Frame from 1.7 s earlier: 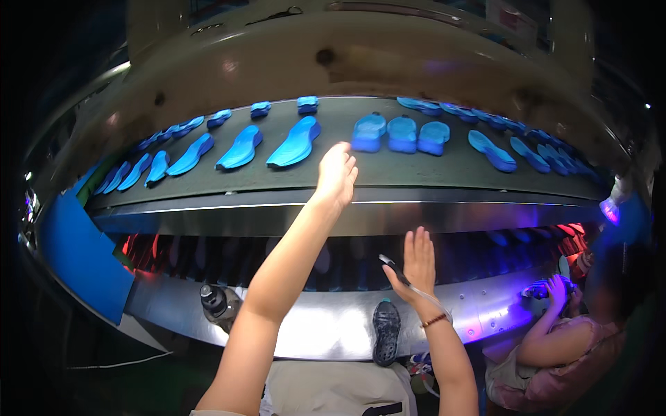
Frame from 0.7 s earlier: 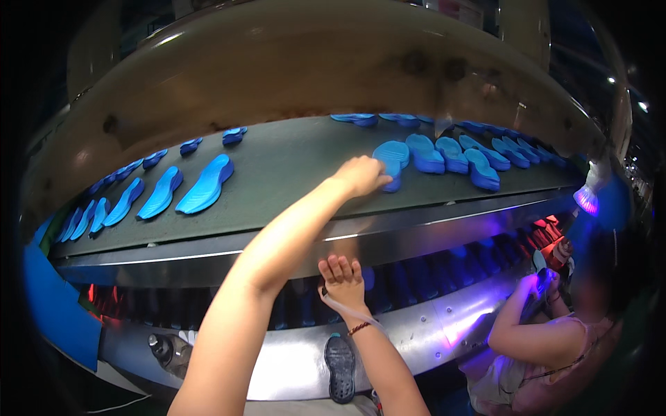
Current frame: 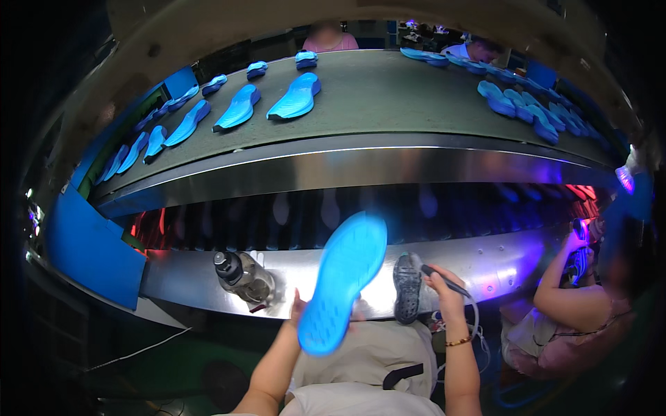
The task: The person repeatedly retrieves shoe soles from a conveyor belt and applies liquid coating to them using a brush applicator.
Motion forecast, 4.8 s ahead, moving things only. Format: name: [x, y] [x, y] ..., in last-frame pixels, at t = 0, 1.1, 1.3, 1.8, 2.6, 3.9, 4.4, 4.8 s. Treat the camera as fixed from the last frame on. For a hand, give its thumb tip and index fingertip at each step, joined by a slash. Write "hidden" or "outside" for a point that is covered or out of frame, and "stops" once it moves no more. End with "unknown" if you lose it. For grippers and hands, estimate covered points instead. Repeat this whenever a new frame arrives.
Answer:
blue shoe sole: [341, 281] [341, 297] [362, 304] [351, 284] [330, 260] [374, 298] [355, 285] [357, 289]
black brush applicator with tube: [440, 278] [390, 335] [391, 293] [407, 300] [410, 312] [431, 302] [410, 287] [415, 295]
left hand: [301, 294]/[340, 279] [304, 285]/[351, 282] [319, 286]/[373, 287] [307, 275]/[364, 268] [285, 259]/[343, 243] [341, 279]/[366, 287] [312, 260]/[366, 254] [307, 261]/[360, 251]
right hand: [434, 273]/[430, 266] [377, 336]/[371, 327] [379, 297]/[374, 286] [393, 319]/[387, 308] [403, 322]/[397, 312] [420, 320]/[413, 310] [398, 297]/[395, 286] [397, 314]/[394, 303]

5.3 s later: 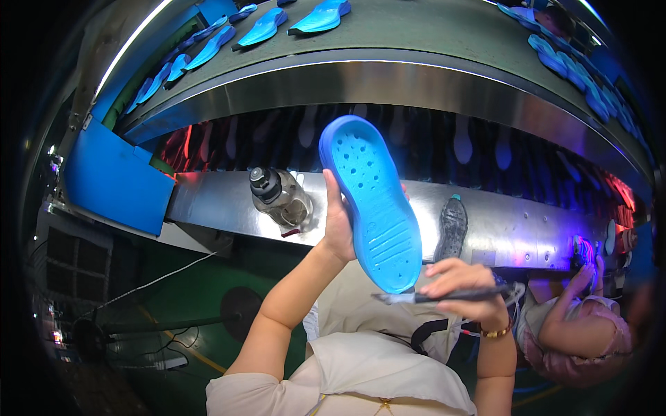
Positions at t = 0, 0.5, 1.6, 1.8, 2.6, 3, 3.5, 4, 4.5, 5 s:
blue shoe sole: [373, 204] [408, 171] [431, 247] [420, 252] [412, 207] [381, 19] [345, 15] stops
blue shoe sole: [546, 54] [546, 54] [546, 54] [546, 54] [546, 54] [546, 54] [546, 54] [613, 84] [467, 98] [419, 236]
black brush applicator with tube: [442, 295] [449, 270] [455, 285] [474, 276] [457, 259] [486, 248] [477, 260] [477, 264] [493, 251] [464, 249]
left hand: [317, 170]/[390, 169] [370, 192]/[404, 182] [418, 223]/[425, 235] [414, 226]/[419, 239] [388, 197]/[407, 197] [351, 36]/[391, 29] [534, 55]/[514, 25] [512, 65]/[503, 55] [378, 143]/[395, 128] [367, 202]/[412, 208]
right hand: [438, 298]/[434, 287] [431, 280]/[430, 266] [449, 292]/[437, 283] [462, 282]/[452, 274] [458, 256]/[452, 246] [490, 246]/[481, 235] [468, 260]/[471, 249] [466, 258]/[464, 248] [484, 246]/[483, 236] [454, 249]/[451, 234]

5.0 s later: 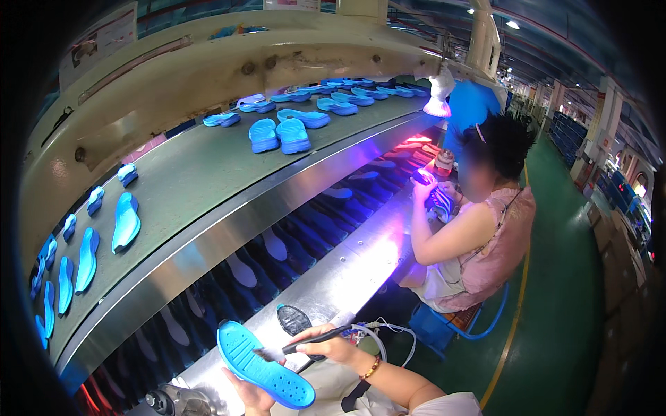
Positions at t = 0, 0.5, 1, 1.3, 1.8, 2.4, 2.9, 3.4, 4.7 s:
blue shoe sole: [264, 366] [264, 365] [254, 364] [249, 369] [249, 378] [215, 372] [199, 370] [255, 361] [239, 386]
black brush applicator with tube: [307, 341] [288, 353] [278, 333] [245, 340] [260, 345] [277, 370] [285, 370] [298, 386] [311, 403]
left hand: [222, 369]/[254, 347] [223, 365]/[260, 349] [220, 364]/[259, 341] [217, 371]/[245, 346] [214, 374]/[251, 353] [187, 384]/[221, 348] [172, 382]/[203, 343] [232, 375]/[256, 358] [201, 378]/[234, 351]
right hand: [299, 349]/[289, 341] [279, 359]/[271, 354] [274, 338]/[267, 334] [238, 347]/[233, 341] [258, 364]/[248, 357] [280, 381]/[267, 377] [293, 375]/[281, 370] [302, 395]/[287, 393] [301, 406]/[291, 404]

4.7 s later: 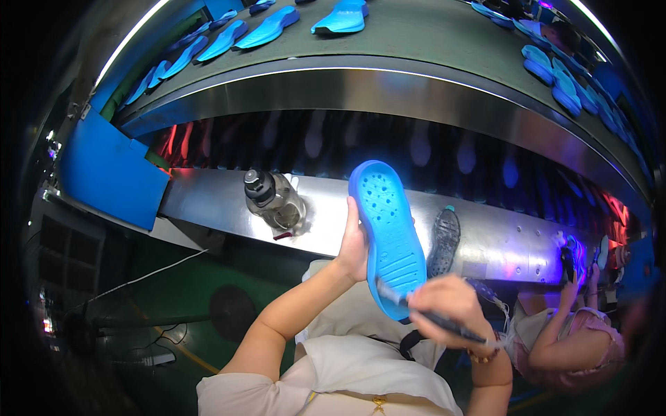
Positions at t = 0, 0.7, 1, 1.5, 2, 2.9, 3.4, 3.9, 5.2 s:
blue shoe sole: [388, 240] [378, 211] [404, 192] [411, 183] [421, 261] [417, 246] [424, 24] [407, 15] [407, 15]
black brush applicator with tube: [435, 316] [444, 288] [434, 298] [432, 285] [443, 312] [483, 229] [477, 274] [460, 261] [468, 246]
left hand: [347, 200]/[408, 206] [318, 170]/[389, 170] [357, 215]/[398, 205] [355, 196]/[401, 193] [405, 234]/[416, 251] [390, 230]/[414, 234] [383, 35]/[433, 38] [390, 67]/[380, 46] [509, 82]/[501, 48]
right hand: [420, 310]/[420, 301] [437, 301]/[436, 288] [431, 297]/[429, 285] [429, 288]/[427, 274] [433, 312]/[421, 303] [470, 235]/[468, 225] [481, 269]/[479, 265] [463, 259]/[459, 255] [470, 251]/[468, 244]

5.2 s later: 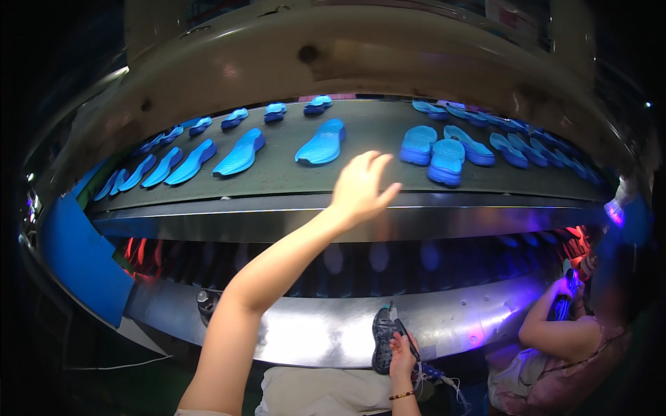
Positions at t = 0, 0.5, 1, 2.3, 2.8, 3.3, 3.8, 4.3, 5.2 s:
blue shoe sole: [418, 145] [425, 140] [417, 160] [342, 350] [338, 355] [322, 339] [298, 320] [330, 303] [343, 363]
black brush applicator with tube: [404, 333] [393, 349] [407, 357] [351, 346] [362, 343] [372, 356] [372, 387] [369, 364] [380, 387]
left hand: [394, 186]/[385, 157] [465, 163]/[452, 154] [440, 176]/[431, 176] [306, 332]/[347, 329] [297, 327]/[348, 330] [280, 321]/[337, 322] [251, 311]/[312, 303] [283, 323]/[330, 313] [319, 349]/[340, 354]
right hand: [406, 337]/[404, 332] [391, 351]/[388, 350] [405, 357]/[400, 354] [342, 338]/[342, 328] [345, 361]/[340, 350] [358, 364]/[352, 354] [365, 389]/[359, 379] [367, 366]/[361, 356] [373, 396]/[363, 388]

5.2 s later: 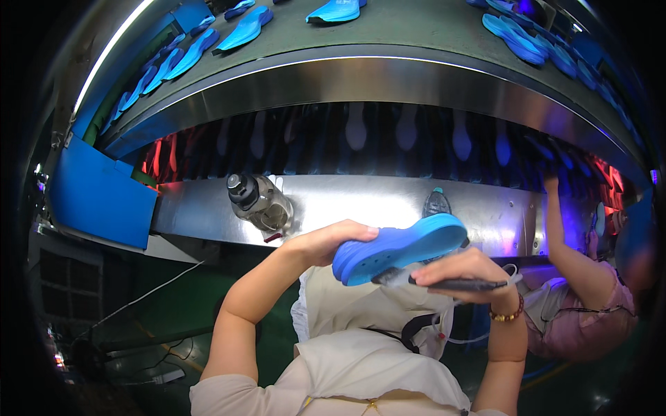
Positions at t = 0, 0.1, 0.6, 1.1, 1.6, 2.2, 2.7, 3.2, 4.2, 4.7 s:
blue shoe sole: [401, 249] [394, 247] [368, 219] [371, 233] [353, 209] [386, 176] [392, 166] [422, 202] [389, 231] [407, 206]
black brush applicator with tube: [442, 282] [450, 288] [434, 255] [433, 284] [421, 297] [434, 259] [441, 256] [436, 272] [466, 260] [422, 209]
left hand: [376, 230]/[394, 238] [367, 222]/[388, 235] [325, 188]/[379, 186] [324, 199]/[383, 196] [298, 183]/[363, 175] [329, 193]/[378, 182] [344, 187]/[379, 176] [371, 190]/[404, 200] [367, 215]/[376, 224] [390, 206]/[400, 209]
right hand: [432, 293]/[424, 282] [439, 296]/[429, 284] [427, 262]/[424, 246] [415, 281]/[412, 270] [414, 299]/[408, 287] [422, 270]/[420, 255] [421, 272]/[418, 259] [416, 293]/[411, 283] [451, 271]/[444, 257] [403, 207]/[404, 217]

